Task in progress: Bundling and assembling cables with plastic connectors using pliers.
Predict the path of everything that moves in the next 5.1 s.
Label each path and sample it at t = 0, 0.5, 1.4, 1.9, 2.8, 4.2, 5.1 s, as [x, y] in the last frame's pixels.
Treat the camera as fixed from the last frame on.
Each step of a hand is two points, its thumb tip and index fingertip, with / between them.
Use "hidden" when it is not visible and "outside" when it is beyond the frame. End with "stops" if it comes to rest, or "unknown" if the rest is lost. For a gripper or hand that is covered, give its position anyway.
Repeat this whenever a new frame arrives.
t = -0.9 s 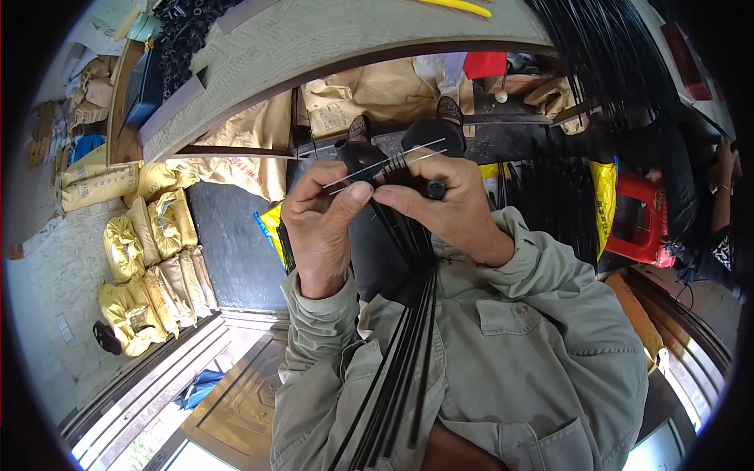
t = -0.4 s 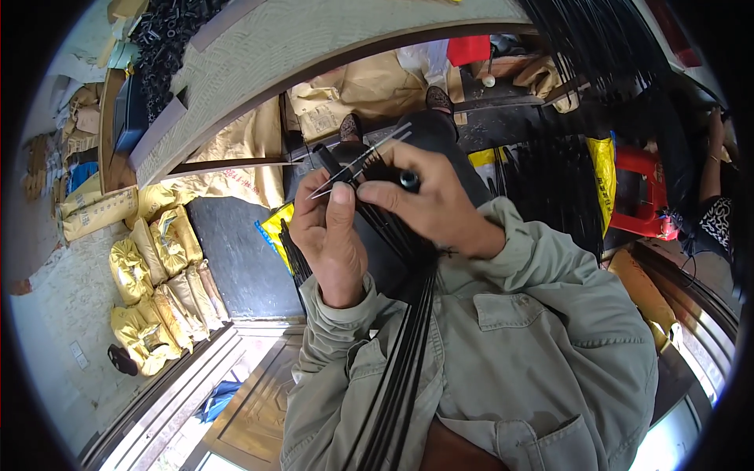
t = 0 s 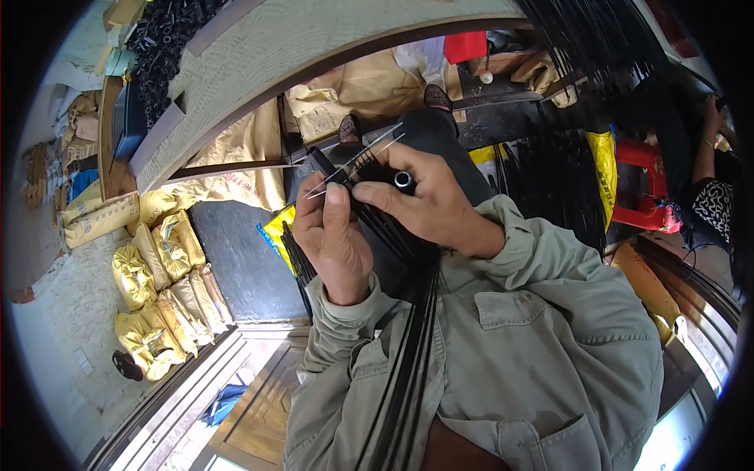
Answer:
bundle of black rods with wire and hub: [412, 253] [413, 257] [415, 257] [411, 263] [411, 264] [403, 270] [415, 270]
black plastic tube connector: [403, 180] [403, 181] [408, 186] [451, 61] [352, 116] [343, 128] [287, 170]
left hand: [331, 189]/[327, 170] [331, 202]/[327, 178] [333, 205]/[331, 175] [358, 186]/[362, 154] [373, 187]/[372, 165] [364, 191]/[356, 166] [317, 220]/[336, 174]
right hand: [363, 191]/[362, 173] [358, 210]/[352, 191] [363, 214]/[360, 191] [500, 16]/[417, 22] [347, 137]/[306, 103] [359, 170]/[310, 93] [354, 213]/[346, 205]

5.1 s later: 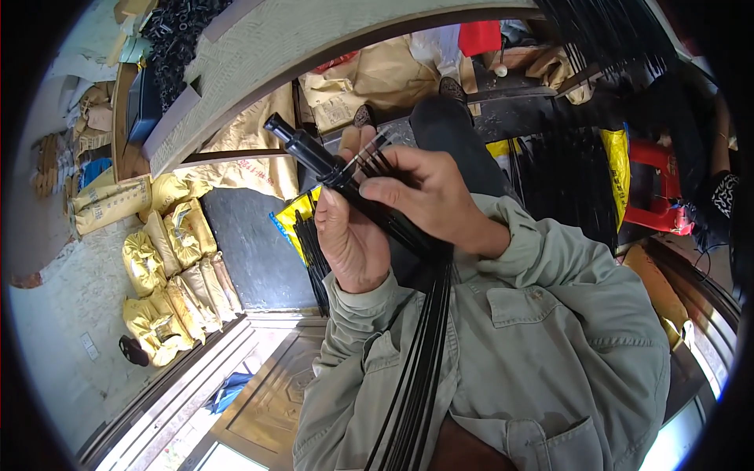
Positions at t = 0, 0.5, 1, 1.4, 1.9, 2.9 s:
bundle of black rods with wire and hub: [426, 247] [429, 246] [285, 155] [272, 191] [285, 217] [281, 231]
black plastic tube connector: [300, 144] [319, 136] [284, 98] [252, 150] [253, 173] [254, 196]
left hand: [328, 193]/[349, 150] [327, 189]/[341, 140] [321, 150]/[290, 124] [283, 181]/[269, 162] [294, 201]/[281, 177] [281, 222]/[282, 204]
right hand: [366, 188]/[358, 180] [377, 185]/[361, 186] [337, 151]/[336, 129] [316, 179]/[316, 164] [312, 201]/[315, 184] [321, 209]/[321, 194]

